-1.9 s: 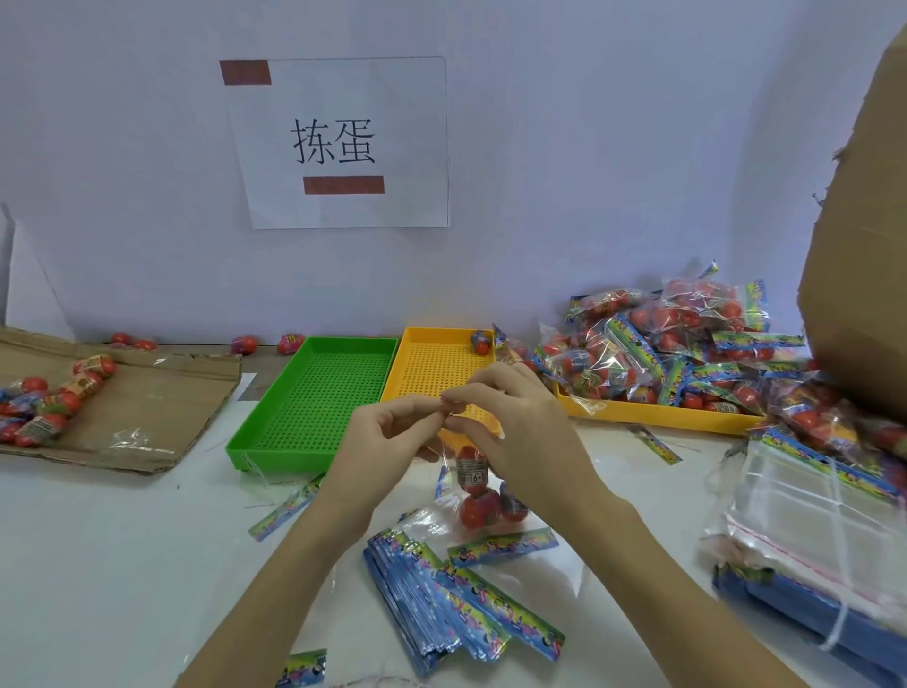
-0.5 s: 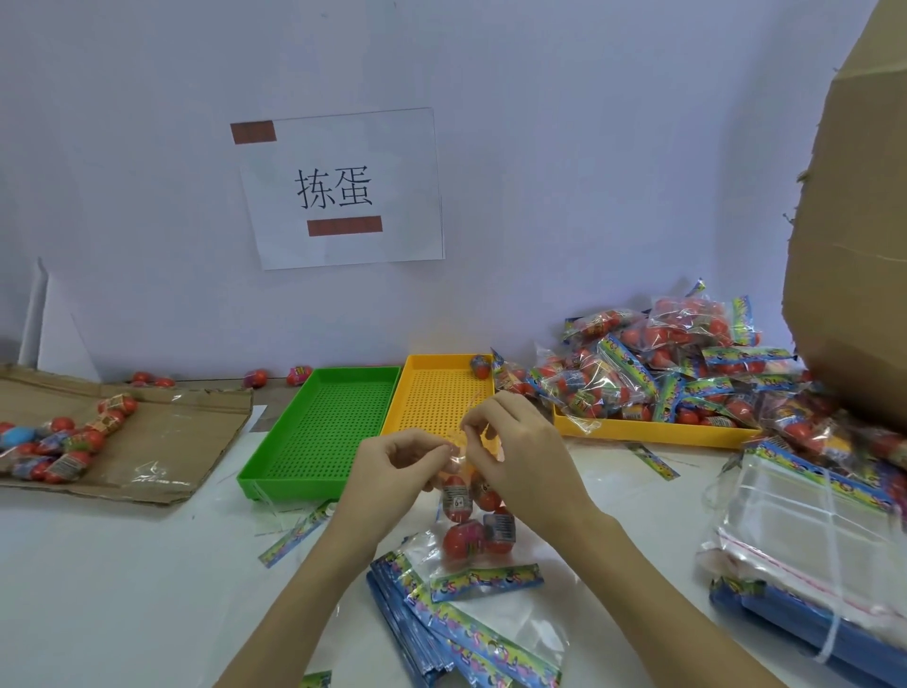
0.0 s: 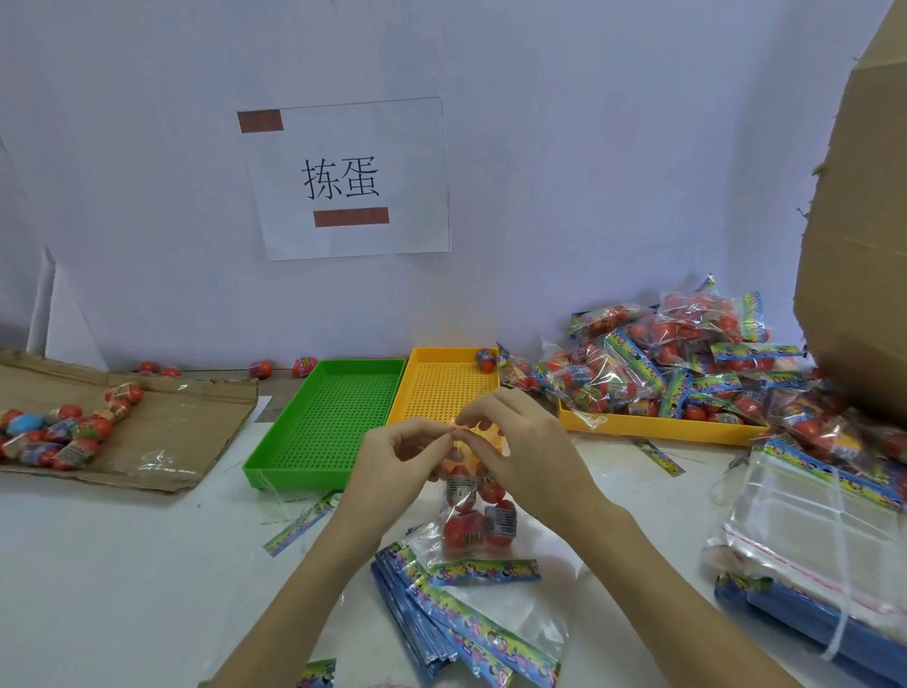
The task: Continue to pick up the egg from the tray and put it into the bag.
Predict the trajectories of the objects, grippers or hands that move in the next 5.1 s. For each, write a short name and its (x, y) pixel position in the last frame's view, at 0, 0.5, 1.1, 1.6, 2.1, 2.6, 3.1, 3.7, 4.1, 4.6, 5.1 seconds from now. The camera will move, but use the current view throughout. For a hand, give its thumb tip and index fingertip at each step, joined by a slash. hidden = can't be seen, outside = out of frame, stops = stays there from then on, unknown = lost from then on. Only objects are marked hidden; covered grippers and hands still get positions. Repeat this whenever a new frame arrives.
clear bag of four toy eggs: (478, 515) (483, 517) (453, 479) (455, 476) (455, 478) (456, 477) (463, 477) (466, 486) (466, 482) (468, 477) (442, 464)
left hand: (450, 439)/(462, 439) (455, 449)/(467, 445) (410, 417)/(425, 417) (420, 413)/(432, 415) (422, 417)/(434, 415) (427, 427)/(425, 412) (428, 430)/(425, 419) (424, 439)/(426, 426) (415, 448)/(427, 437) (429, 439)/(421, 444) (438, 425)/(430, 420)
right hand: (459, 429)/(463, 422) (471, 436)/(471, 434) (577, 379)/(585, 394) (520, 427)/(511, 429) (484, 426)/(476, 428) (482, 430)/(478, 422) (488, 427)/(485, 431) (502, 433)/(489, 421) (512, 439)/(495, 434) (516, 430)/(490, 432) (481, 414)/(469, 405)

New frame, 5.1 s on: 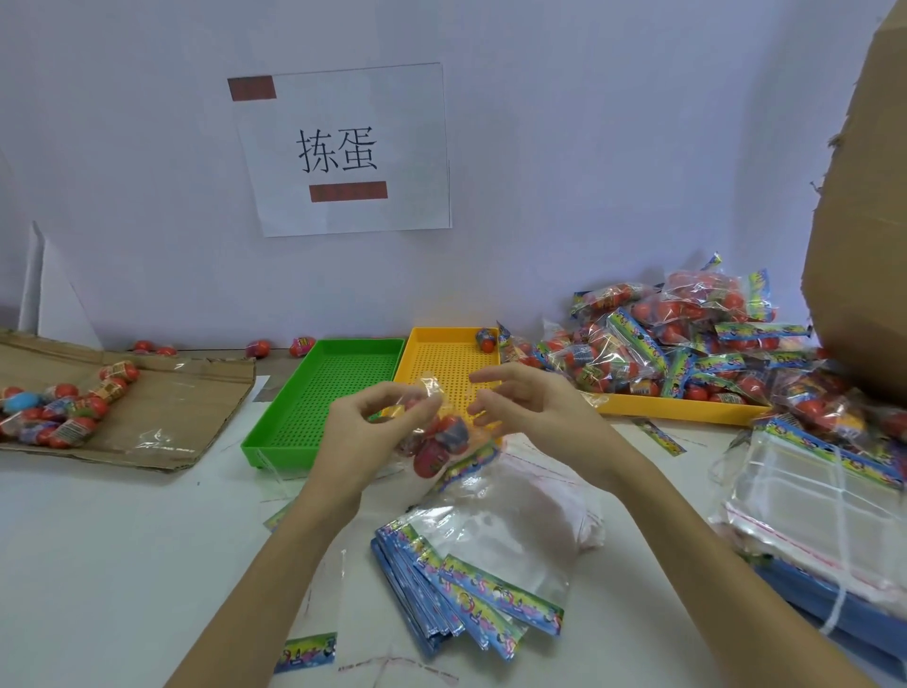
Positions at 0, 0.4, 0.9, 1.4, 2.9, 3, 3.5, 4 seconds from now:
clear bag of four toy eggs: (442, 443) (454, 441) (460, 440) (463, 445) (439, 440) (442, 454) (453, 441) (457, 440)
left hand: (438, 403)/(430, 399) (442, 402)/(435, 405) (441, 407)/(438, 418) (443, 407)/(428, 426) (434, 395)/(417, 370) (438, 410)/(434, 405) (433, 395)/(424, 369) (440, 392)/(432, 379)
right hand: (482, 393)/(469, 384) (489, 385)/(484, 391) (488, 392)/(486, 400) (490, 387)/(488, 405) (478, 431)/(482, 440) (484, 438)/(488, 446) (487, 405)/(491, 419) (482, 401)/(484, 409)

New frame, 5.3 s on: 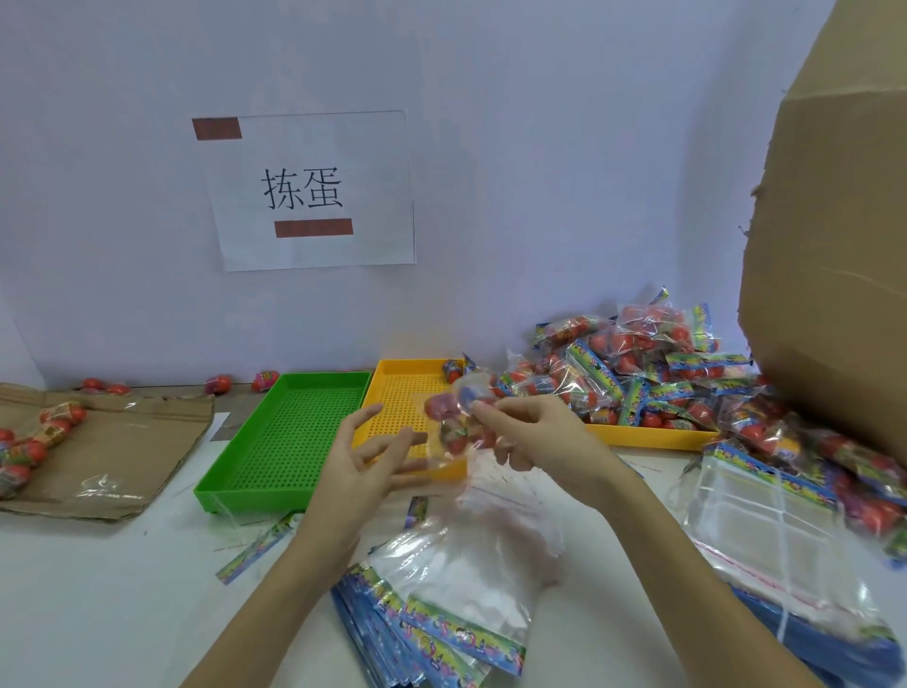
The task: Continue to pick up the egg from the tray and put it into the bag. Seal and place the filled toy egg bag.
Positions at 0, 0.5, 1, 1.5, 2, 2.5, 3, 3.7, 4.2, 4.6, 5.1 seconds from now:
bunch of packed toy egg bags: (626, 362) (626, 362) (626, 362) (632, 352) (685, 318) (686, 339) (680, 333) (702, 339) (699, 342) (703, 334) (706, 357)
left hand: (409, 431)/(388, 405) (431, 462)/(435, 463) (442, 485)/(436, 480) (439, 522)/(428, 516) (442, 542)/(433, 532) (446, 534)/(437, 531) (442, 544)/(440, 535) (442, 545)/(440, 535) (451, 517)/(442, 520) (452, 520)/(448, 522) (455, 519)/(451, 519)
right hand: (476, 405)/(472, 432) (567, 410)/(553, 407) (469, 418)/(436, 442) (551, 365)/(561, 340) (668, 318)/(680, 293) (641, 322)/(648, 297) (614, 326)/(618, 313) (676, 317)/(687, 318) (648, 354)/(630, 342) (684, 332)/(726, 304) (587, 335)/(594, 299)

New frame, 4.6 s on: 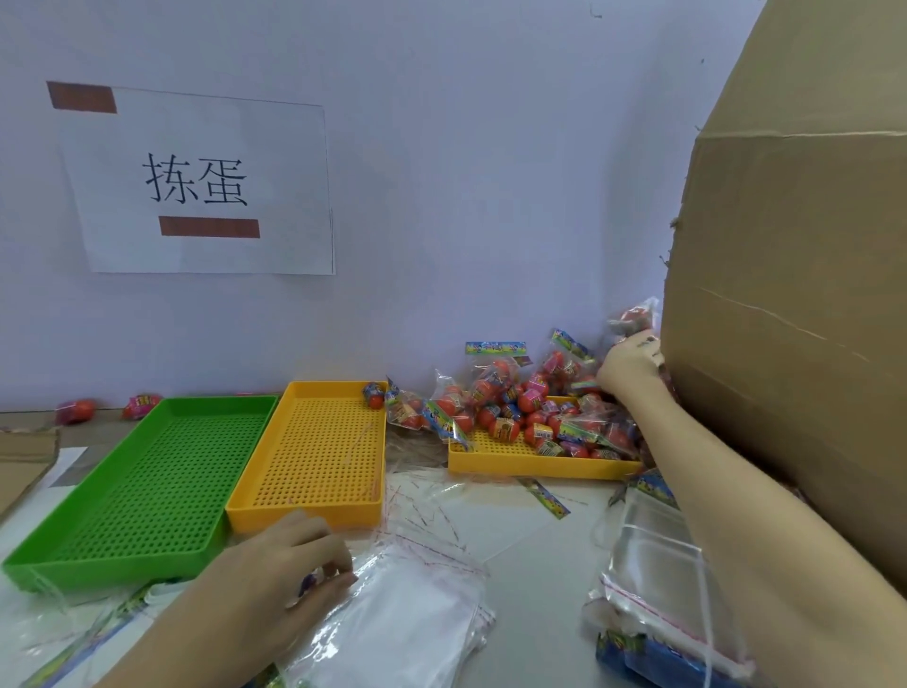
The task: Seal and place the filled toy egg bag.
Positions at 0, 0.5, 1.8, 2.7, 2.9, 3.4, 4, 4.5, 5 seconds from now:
bunch of packed toy egg bags: (628, 362) (633, 382) stops
clear plastic bag with colorful header: hidden hidden (381, 640) (351, 507) (374, 512) (359, 541) (333, 496) (309, 529) (263, 514)
left hand: (356, 583)/(352, 584) (360, 582)/(355, 582) (385, 592)/(384, 576) (328, 489)/(359, 494) (329, 485)/(372, 506) (333, 511)/(330, 501) (328, 496)/(332, 528) (358, 557)/(330, 423) (282, 491)/(260, 468)
right hand: (610, 357)/(647, 330) (517, 360)/(524, 321) (494, 411)/(488, 420) (468, 449)/(412, 473) (417, 500)/(404, 497) (441, 475)/(420, 503) (397, 510)/(382, 487) (394, 554)/(398, 559) (420, 471)/(382, 465)

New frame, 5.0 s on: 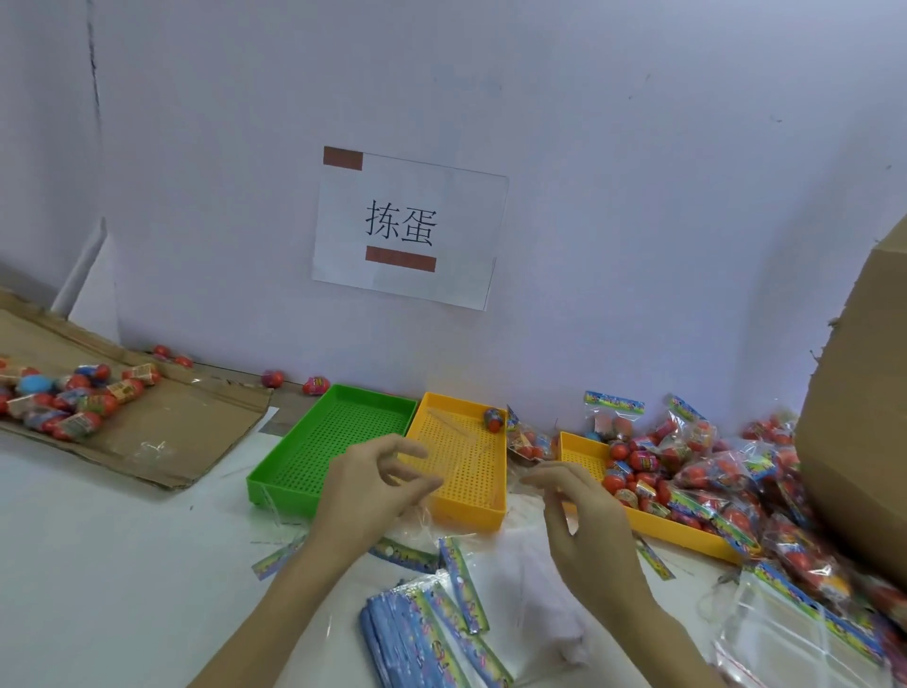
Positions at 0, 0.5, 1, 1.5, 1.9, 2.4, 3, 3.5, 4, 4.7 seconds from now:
clear plastic bag with colorful header: (429, 494) (418, 488) (424, 499) (451, 534) (447, 538) (442, 536) (436, 542) (421, 507) (397, 507) (396, 509)
red toy egg with blue wrapper: (493, 420) (493, 417) (494, 414) (472, 457) (465, 471) (467, 464) (432, 497) (417, 502) (397, 529) (398, 531)
left hand: (444, 480)/(429, 457) (442, 475)/(418, 451) (451, 483)/(428, 461) (492, 522)/(482, 476) (479, 499)/(474, 462) (473, 494)/(474, 455) (460, 501)/(471, 463) (443, 462)/(433, 432) (417, 447)/(401, 435) (417, 446)/(404, 439)
right hand: (550, 495)/(523, 481) (489, 415)/(486, 415) (495, 409)/(494, 392) (468, 475)/(476, 442) (463, 484)/(467, 450) (466, 476)/(475, 448) (451, 494)/(446, 497) (501, 463)/(476, 443) (422, 412)/(410, 396) (400, 402)/(395, 385)

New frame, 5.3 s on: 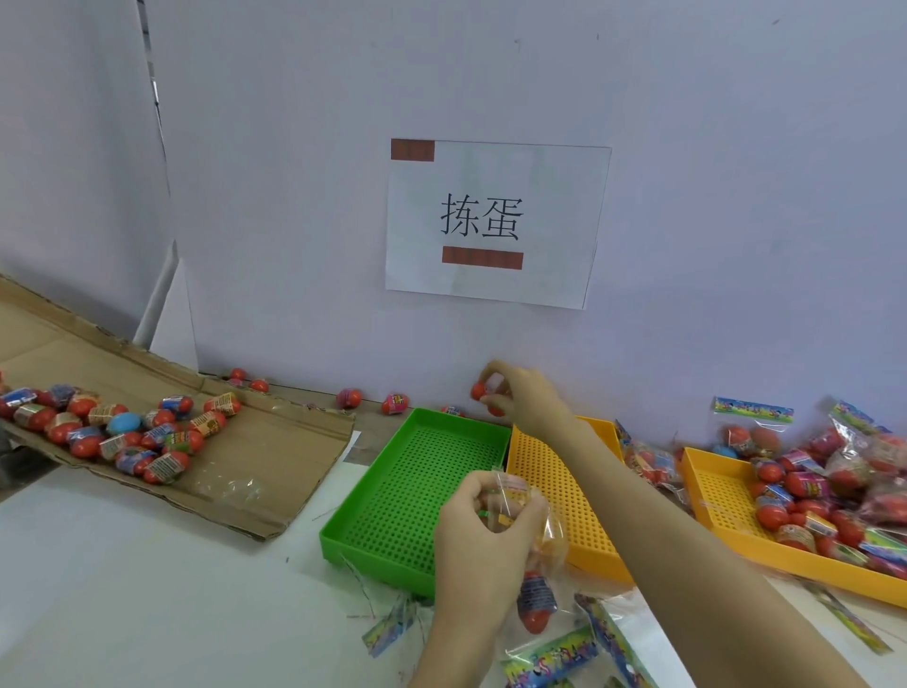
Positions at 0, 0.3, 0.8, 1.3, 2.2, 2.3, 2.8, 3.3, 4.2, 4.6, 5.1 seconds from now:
clear plastic bag with colorful header: (530, 572) (551, 571) (600, 594) (622, 606) (631, 589) (633, 592) (629, 594) (575, 560) (615, 585) (624, 588) (623, 598)
red toy egg with blue wrapper: (534, 601) (553, 606) (593, 620) (640, 653) hidden hidden hidden (583, 584) (634, 617) stops
red toy egg with pink wrapper: (489, 399) (558, 436) (669, 515) (659, 532) (647, 557) (655, 547) (624, 601) (551, 561) (599, 575) (605, 581) (593, 579)
red toy egg with green-gray wrapper: hidden hidden hidden hidden hidden hidden hidden (637, 560) (662, 530) (674, 529) (695, 516)
left hand: (545, 495)/(529, 489) (573, 502)/(543, 489) (635, 542)/(587, 484) (676, 580)/(652, 484) (702, 605)/(657, 500) (698, 605)/(655, 498) (665, 597)/(653, 505) (596, 543)/(570, 488) (665, 575)/(618, 509) (662, 586)/(651, 505) (655, 576)/(629, 494)
right hand: (484, 399)/(486, 386) (551, 431)/(553, 414) (664, 530)/(662, 489) (653, 555)/(651, 507) (653, 564)/(641, 522) (651, 561)/(664, 521) (631, 594)/(614, 587) (683, 533)/(661, 505) (662, 548)/(658, 504) (666, 546)/(662, 498) (691, 536)/(697, 488)

